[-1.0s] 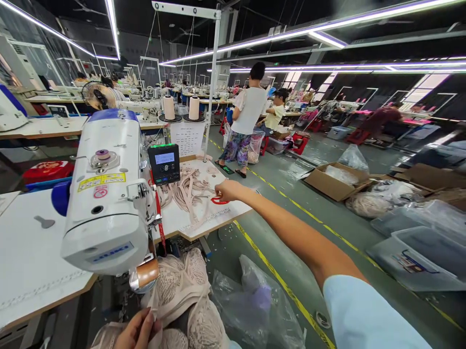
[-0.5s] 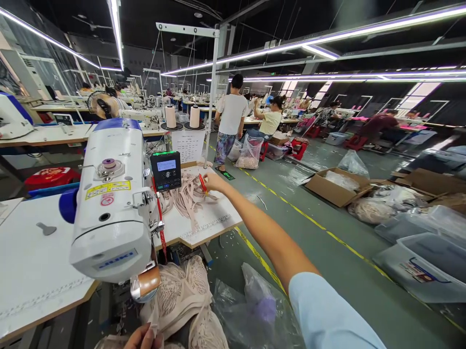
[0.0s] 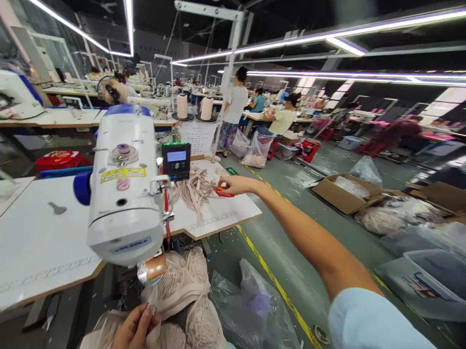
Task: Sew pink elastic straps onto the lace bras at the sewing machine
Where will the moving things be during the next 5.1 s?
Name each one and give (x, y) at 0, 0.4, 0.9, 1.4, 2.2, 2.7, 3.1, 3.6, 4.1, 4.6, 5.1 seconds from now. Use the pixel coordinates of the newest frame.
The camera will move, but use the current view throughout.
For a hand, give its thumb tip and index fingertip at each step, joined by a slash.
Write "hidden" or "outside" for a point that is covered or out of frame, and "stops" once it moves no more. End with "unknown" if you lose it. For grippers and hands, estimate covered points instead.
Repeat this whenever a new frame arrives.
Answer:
red and yellow scissors: (222, 192) (204, 321) (189, 324) (185, 330) (214, 246) (220, 212) stops
pale pink lace bra: hidden (174, 313) (178, 295) (177, 291) (180, 300) (187, 283) (187, 313) (180, 281) (179, 277) (179, 276) (176, 279)
right hand: (223, 196)/(222, 192) (212, 333)/(200, 310) (192, 332)/(181, 314) (193, 344)/(179, 315) (217, 249)/(212, 239) outside/(169, 306) (174, 270)/(175, 279) (165, 240)/(165, 243) (163, 237)/(165, 244) (164, 236)/(170, 241) (161, 238)/(164, 245)

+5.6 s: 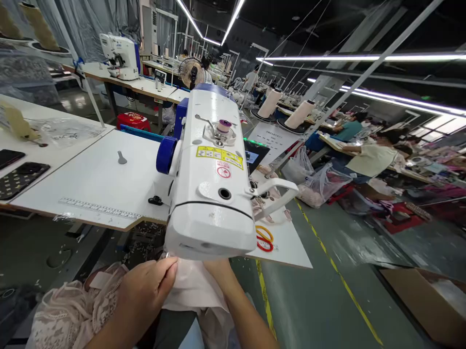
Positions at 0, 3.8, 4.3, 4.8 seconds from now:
pale pink lace bra: (194, 289) hidden hidden outside
pink elastic strap: hidden (249, 266) (227, 283) (205, 300)
right hand: (194, 239)/(189, 238) (262, 272)/(256, 262) (203, 328)/(199, 312) (197, 318)/(182, 318)

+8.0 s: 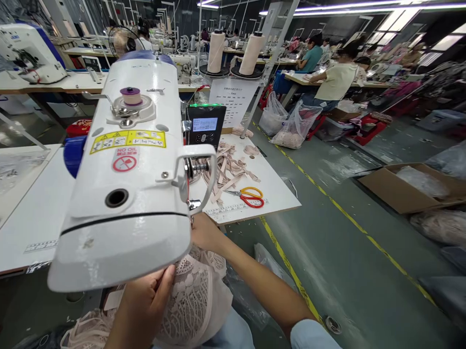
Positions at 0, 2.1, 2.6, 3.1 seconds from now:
pale pink lace bra: (193, 296) (196, 275) (199, 270) (183, 276)
left hand: (174, 271)/(179, 257) (185, 279)/(180, 255) (185, 277)/(180, 255) (146, 269)/(154, 261)

